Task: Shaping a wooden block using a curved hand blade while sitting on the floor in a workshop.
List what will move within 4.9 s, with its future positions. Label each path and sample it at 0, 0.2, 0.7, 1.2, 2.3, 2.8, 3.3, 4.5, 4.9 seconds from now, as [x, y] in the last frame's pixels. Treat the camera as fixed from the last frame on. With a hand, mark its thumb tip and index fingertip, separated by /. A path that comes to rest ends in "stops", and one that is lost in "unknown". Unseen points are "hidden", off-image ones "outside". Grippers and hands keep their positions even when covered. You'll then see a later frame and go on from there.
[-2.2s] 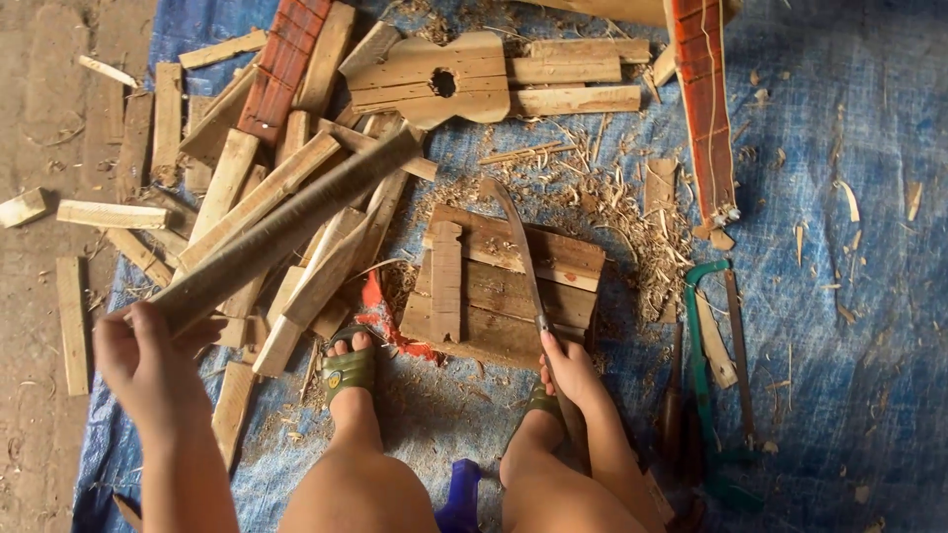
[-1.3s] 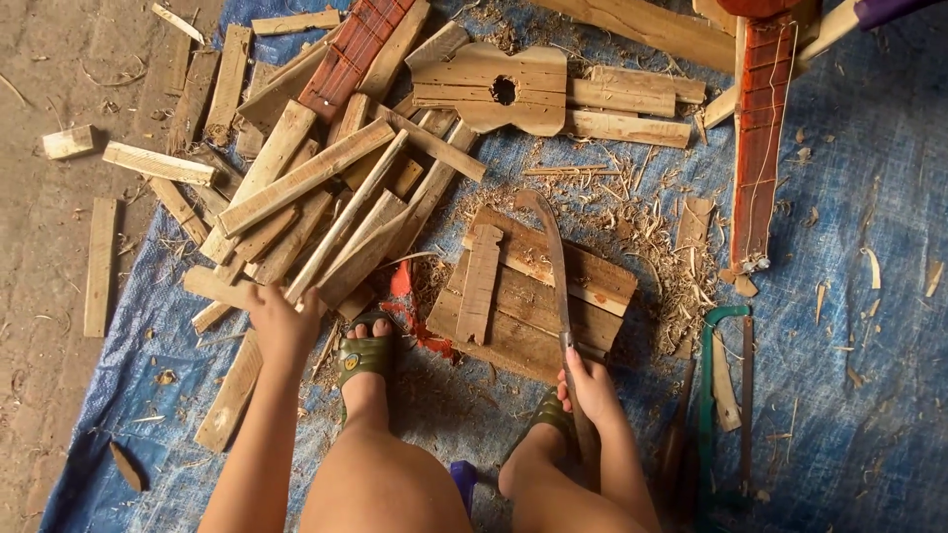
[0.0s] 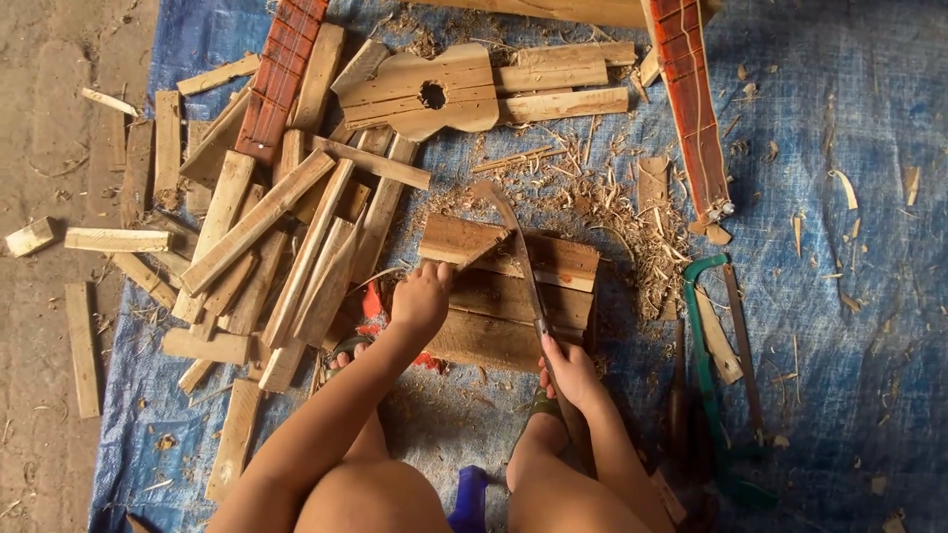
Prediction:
curved hand blade: [536, 305] [537, 295] [522, 291] [531, 292] [519, 287] [528, 271] [519, 288] [526, 278] [526, 277]
right hand: [544, 336]/[540, 368] [541, 338]/[536, 371] [533, 328]/[537, 362] [539, 326]/[543, 349] [528, 321]/[534, 356] [531, 313]/[551, 331] [529, 323]/[532, 357] [541, 314]/[545, 332] [533, 315]/[536, 349]

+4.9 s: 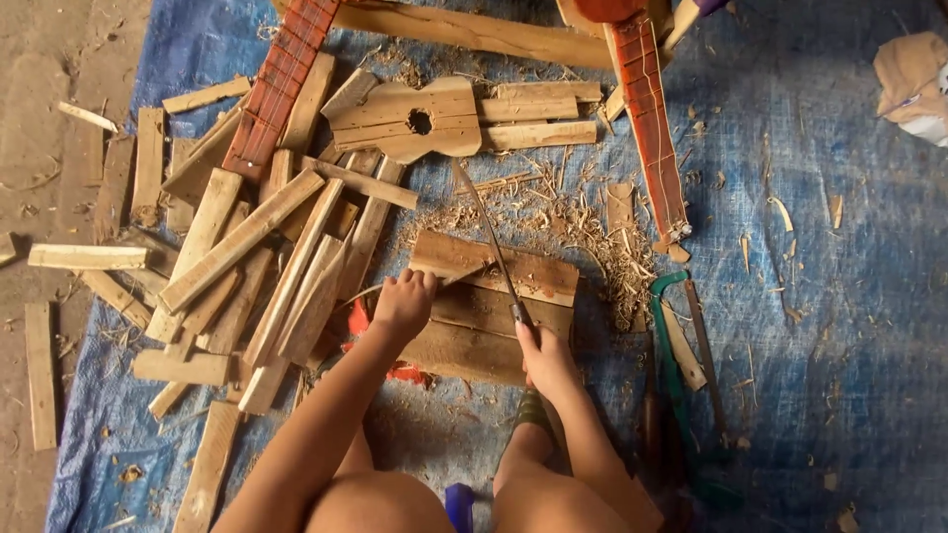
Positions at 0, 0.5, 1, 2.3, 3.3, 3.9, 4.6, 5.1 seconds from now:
curved hand blade: [511, 290] [505, 302] [507, 306] [525, 275] [520, 286] [508, 306] [514, 305] [509, 312]

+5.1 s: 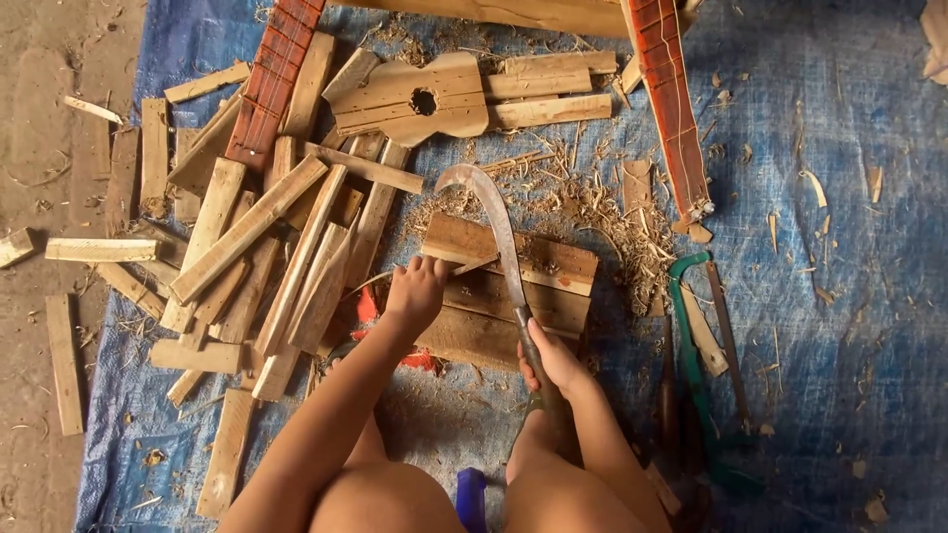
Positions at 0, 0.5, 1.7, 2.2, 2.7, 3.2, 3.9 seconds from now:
curved hand blade: [518, 295] [548, 267] [517, 294] [534, 254] [523, 295] [521, 285] [514, 304]
right hand: [528, 315]/[518, 354] [543, 310]/[536, 340] [527, 323]/[533, 369] [553, 306]/[543, 344] [535, 321]/[530, 365] [534, 317]/[536, 326] [531, 331]/[523, 359]

